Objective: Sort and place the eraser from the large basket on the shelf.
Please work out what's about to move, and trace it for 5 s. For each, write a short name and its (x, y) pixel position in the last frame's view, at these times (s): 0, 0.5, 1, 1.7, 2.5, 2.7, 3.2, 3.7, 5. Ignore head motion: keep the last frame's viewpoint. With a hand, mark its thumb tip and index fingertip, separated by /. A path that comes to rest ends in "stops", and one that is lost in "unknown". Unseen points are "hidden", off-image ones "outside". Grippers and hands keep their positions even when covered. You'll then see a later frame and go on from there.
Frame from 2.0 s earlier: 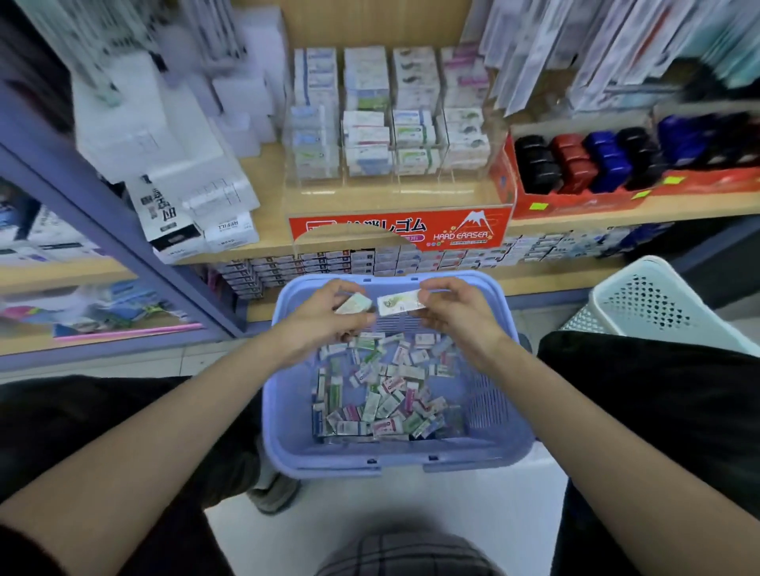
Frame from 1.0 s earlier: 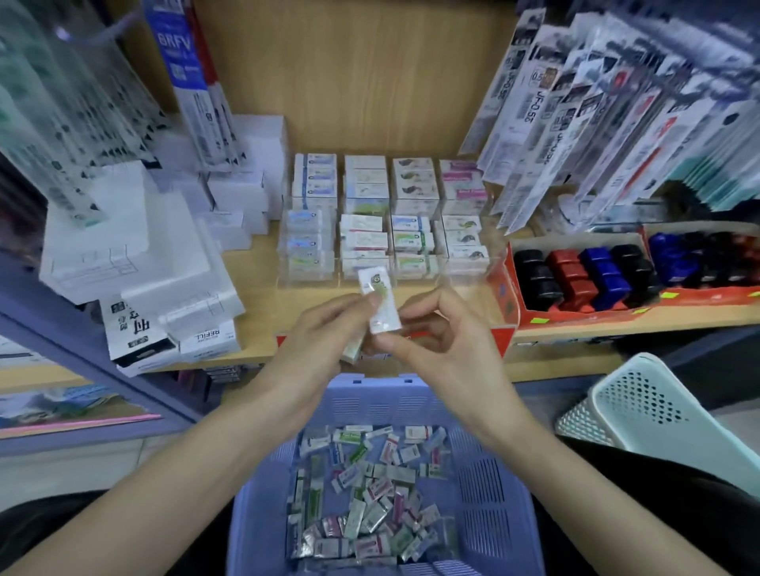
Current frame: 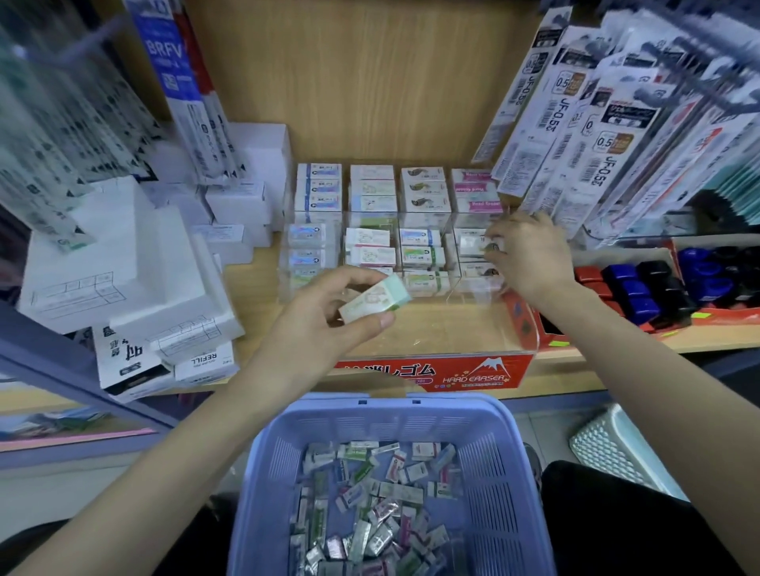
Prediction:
mint-tipped eraser: (374, 298) (364, 311) (373, 331) (379, 230) (379, 262) (372, 261) stops
left hand: (393, 319)/(392, 283) (383, 322)/(385, 291) (383, 345)/(381, 306) (307, 318)/(300, 280) (304, 320)/(308, 297) (304, 324)/(307, 301) (338, 425)/(346, 390) (363, 507)/(358, 472) (375, 494)/(367, 482)
right hand: (492, 247)/(492, 230) (498, 246)/(481, 240) (384, 346)/(371, 309) (373, 235)/(388, 226) (388, 255)/(364, 241) (370, 267)/(361, 241) (399, 304)/(385, 282) (411, 512)/(410, 477) (389, 518)/(396, 486)

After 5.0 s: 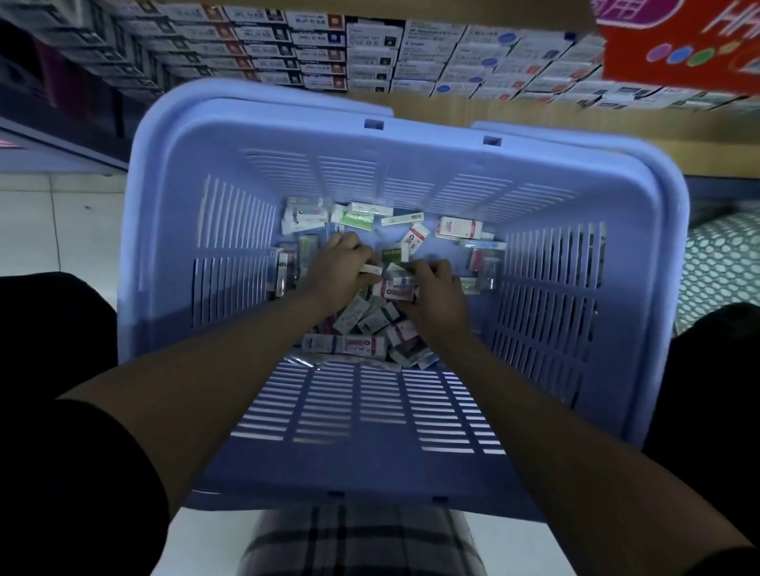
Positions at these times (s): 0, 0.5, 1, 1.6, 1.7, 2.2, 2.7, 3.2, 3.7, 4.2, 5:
white eraser with blue band: hidden (404, 267) (433, 255) hidden hidden hidden hidden hidden hidden hidden hidden
white eraser with pink band: (395, 291) (394, 279) (409, 274) hidden hidden hidden hidden hidden hidden hidden hidden
left hand: (379, 274)/(371, 257) (373, 250)/(366, 263) (418, 224)/(409, 263) unknown
right hand: (394, 300)/(408, 267) (390, 288)/(397, 257) (411, 293)/(416, 251) unknown

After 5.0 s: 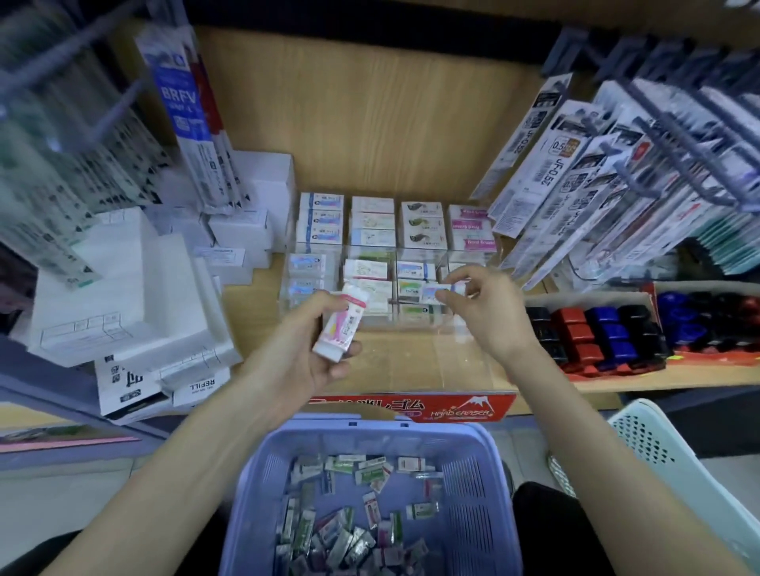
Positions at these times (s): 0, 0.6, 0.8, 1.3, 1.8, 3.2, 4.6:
white eraser with blue band: (439, 292) (413, 308) stops
white eraser with pink band: (341, 323) (377, 308) (378, 305) (421, 262) hidden hidden (415, 267)
white eraser with green band: hidden (338, 295) (340, 289) (332, 281) (319, 288) (299, 305) (354, 296)
pale patterned eraser: hidden (349, 329) (351, 323) (356, 292) (349, 293) (360, 291) (363, 285)
left hand: (357, 308)/(365, 309) (363, 305)/(371, 298) (368, 293)/(376, 284) (349, 288)/(363, 272) (342, 291)/(351, 271) (293, 280)/(319, 285) (340, 304)/(339, 282)
right hand: (435, 289)/(441, 284) (419, 282)/(412, 250) (387, 313)/(373, 282) (428, 265)/(432, 253) (372, 280)/(376, 263) (372, 283)/(365, 277) (363, 311)/(368, 279)

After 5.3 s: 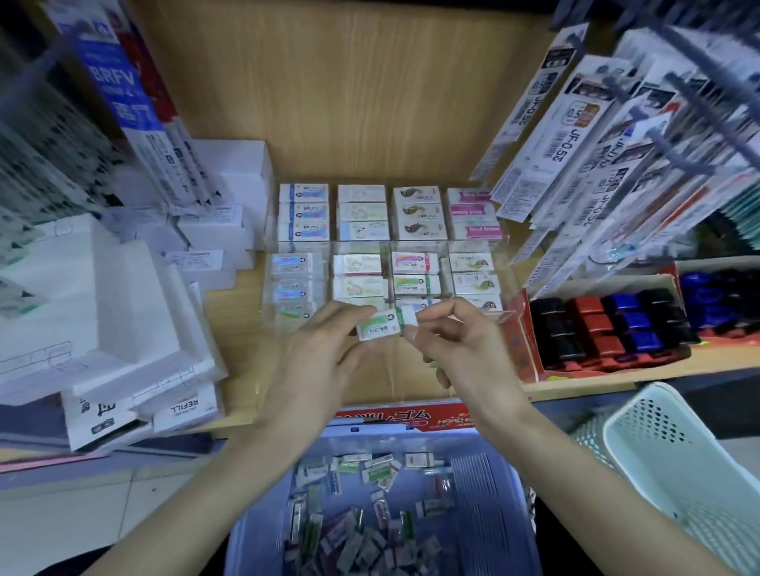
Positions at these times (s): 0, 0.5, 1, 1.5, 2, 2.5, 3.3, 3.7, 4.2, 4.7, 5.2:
white eraser with green band: (387, 323) (390, 283) (416, 283) stops
pale patterned eraser: hidden hidden hidden (365, 328) (350, 324) (369, 254) (360, 265) stops
bunch of green and blue erasers: hidden hidden hidden hidden hidden hidden hidden hidden (363, 526) (360, 531) (356, 511)
left hand: (368, 345)/(379, 311) (317, 327)/(293, 258) (316, 328)/(307, 288) (362, 336)/(360, 317) (331, 339)/(339, 320) (297, 303)/(309, 290) (336, 540)/(340, 525) (358, 570)/(357, 504) (365, 558)/(351, 511) (367, 555)/(357, 528) (364, 526)/(358, 503)
right hand: (404, 326)/(417, 315) (401, 294)/(403, 267) (435, 289)/(440, 282) (355, 353)/(355, 266) (352, 340)/(348, 292) (375, 267)/(389, 242) (412, 519)/(410, 514) outside/(424, 567) (380, 571)/(403, 504) (368, 556)/(379, 515) (386, 514)/(385, 520)

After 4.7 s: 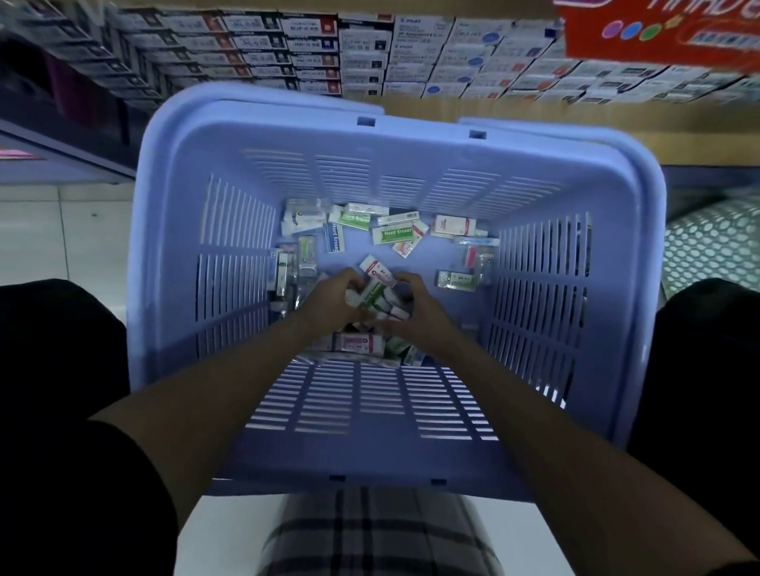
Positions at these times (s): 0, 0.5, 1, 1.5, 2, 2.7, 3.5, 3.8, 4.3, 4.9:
bunch of green and blue erasers: (366, 295) (361, 269) (349, 264) hidden hidden hidden hidden hidden hidden hidden
green-sleeved hard eraser: hidden (419, 270) (484, 266) hidden hidden hidden hidden hidden hidden hidden
pink-sleeved hard eraser: hidden hidden (436, 342) hidden hidden hidden hidden outside hidden hidden
left hand: (372, 318)/(362, 291) (371, 287)/(364, 260) (390, 270)/(368, 185) unknown
right hand: (373, 320)/(391, 281) (403, 278)/(401, 285) (442, 249)/(456, 253) unknown

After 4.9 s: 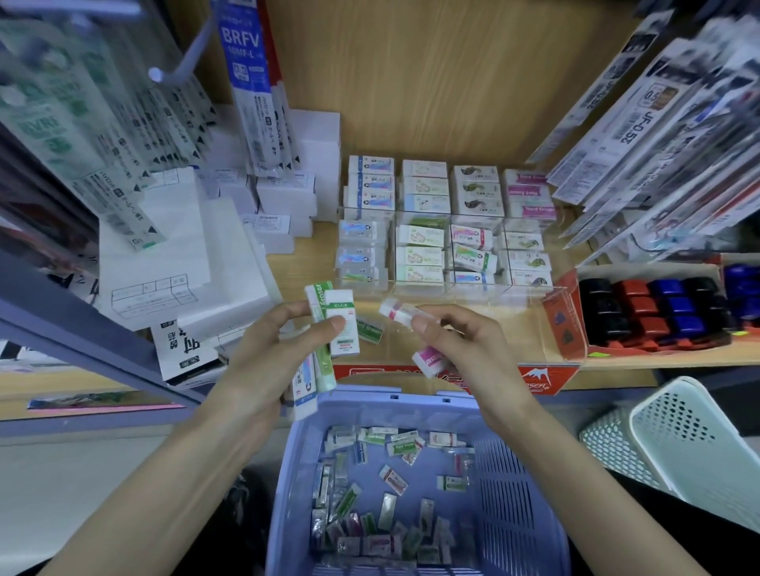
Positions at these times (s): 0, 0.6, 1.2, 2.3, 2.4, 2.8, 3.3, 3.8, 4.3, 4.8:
bunch of green and blue erasers: (322, 341) (387, 331) (380, 331) (380, 330) (379, 329) (381, 330) (368, 324) (301, 320) (297, 318) (292, 316)
white eraser with pink band: (404, 315) (496, 260) (479, 259) (474, 271) stops
pink-sleeved hard eraser: (430, 360) (468, 322) (498, 293) (504, 299) (502, 288) (506, 272) (455, 293) (396, 321) (372, 326) (361, 330)
left hand: (344, 316)/(333, 302) (420, 309)/(398, 296) (406, 311)/(392, 296) (406, 311)/(390, 294) (403, 309)/(389, 292) (407, 311)/(390, 295) (390, 302)/(374, 285) (322, 293)/(307, 281) (319, 293)/(302, 280) (312, 289)/(298, 276)
right hand: (413, 321)/(409, 313) (460, 259)/(490, 273) (478, 271)/(477, 251) (482, 267)/(475, 266) (485, 257)/(479, 243) (507, 229)/(492, 248) (450, 303)/(456, 282) (394, 328)/(400, 317) (384, 341)/(366, 321) (368, 329)/(336, 309)

